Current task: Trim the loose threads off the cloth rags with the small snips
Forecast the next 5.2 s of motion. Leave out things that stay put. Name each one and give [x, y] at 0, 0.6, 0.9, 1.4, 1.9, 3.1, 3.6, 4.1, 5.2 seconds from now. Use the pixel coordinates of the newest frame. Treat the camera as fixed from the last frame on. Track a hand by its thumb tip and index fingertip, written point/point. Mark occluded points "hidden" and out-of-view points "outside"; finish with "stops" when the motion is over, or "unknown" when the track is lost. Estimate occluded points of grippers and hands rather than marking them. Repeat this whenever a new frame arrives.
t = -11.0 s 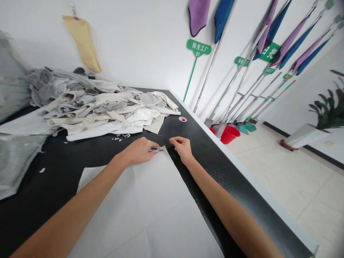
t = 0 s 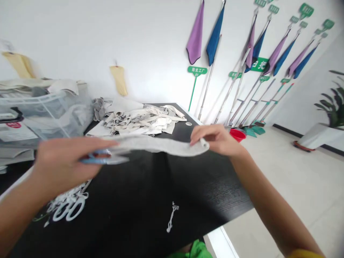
small blue snips: hidden [125, 233] [129, 224] [134, 219] [135, 220] hidden [137, 254] hidden [138, 200]
gray rag with curled edges: [159, 146] [166, 187] [166, 180] [167, 181] [166, 183] hidden [165, 203] [168, 199] [170, 202]
white thread scrap: [172, 216] [172, 216] [172, 216] [172, 220] [168, 226] hidden hidden hidden hidden
right hand: [195, 144]/[192, 143] [200, 201]/[193, 205] [197, 188]/[197, 189] [178, 231]/[170, 225] [178, 223]/[171, 225] [68, 173]/[49, 182] [116, 167]/[108, 167] [179, 192]/[175, 180] [158, 197]/[156, 189]

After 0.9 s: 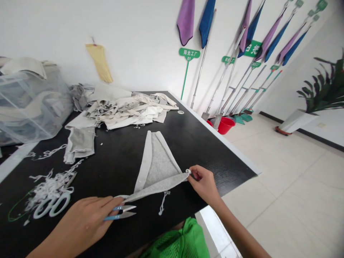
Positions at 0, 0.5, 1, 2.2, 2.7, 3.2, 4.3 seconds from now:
small blue snips: [120, 212] [124, 207] [126, 208] hidden [130, 237] hidden [129, 189]
gray rag with curled edges: [157, 168] [158, 168] [157, 171] hidden [157, 190] [160, 186] [162, 188]
white thread scrap: [163, 203] [160, 206] [156, 212] hidden hidden hidden hidden
left hand: [111, 211]/[124, 203] [120, 205]/[127, 198] [123, 204]/[130, 200] unknown
right hand: [188, 174]/[188, 174] [170, 213]/[161, 209] [169, 206]/[162, 209] [42, 168]/[18, 180] [99, 159]/[90, 159] [171, 178]/[167, 168] [149, 185]/[147, 177]

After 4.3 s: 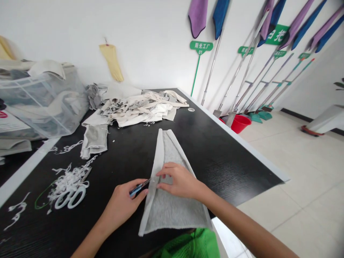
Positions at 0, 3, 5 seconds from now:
gray rag with curled edges: [173, 190] [173, 162] [171, 149]
right hand: [159, 185]/[157, 177] [176, 129]/[174, 126] [176, 123]/[176, 125]

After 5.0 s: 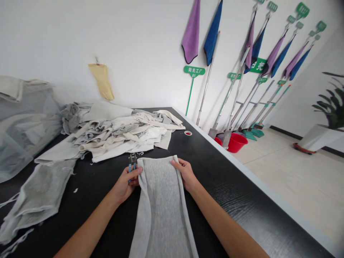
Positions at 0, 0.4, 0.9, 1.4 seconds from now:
gray rag with curled edges: [162, 208] [162, 221] [161, 232] outside

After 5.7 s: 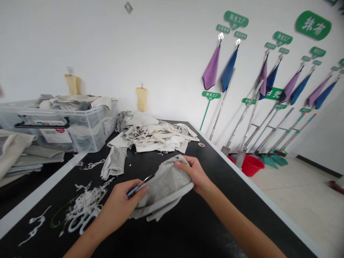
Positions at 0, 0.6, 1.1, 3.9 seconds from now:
small blue snips: [140, 186] [145, 177] [140, 163] hidden
gray rag with curled edges: [164, 188] [165, 204] [163, 198] [188, 138]
left hand: [148, 186]/[143, 194] [157, 179]/[148, 190] [155, 168]/[147, 175] unknown
right hand: [174, 163]/[173, 164] [183, 193]/[179, 182] [179, 190]/[173, 190] [238, 151]/[231, 150]

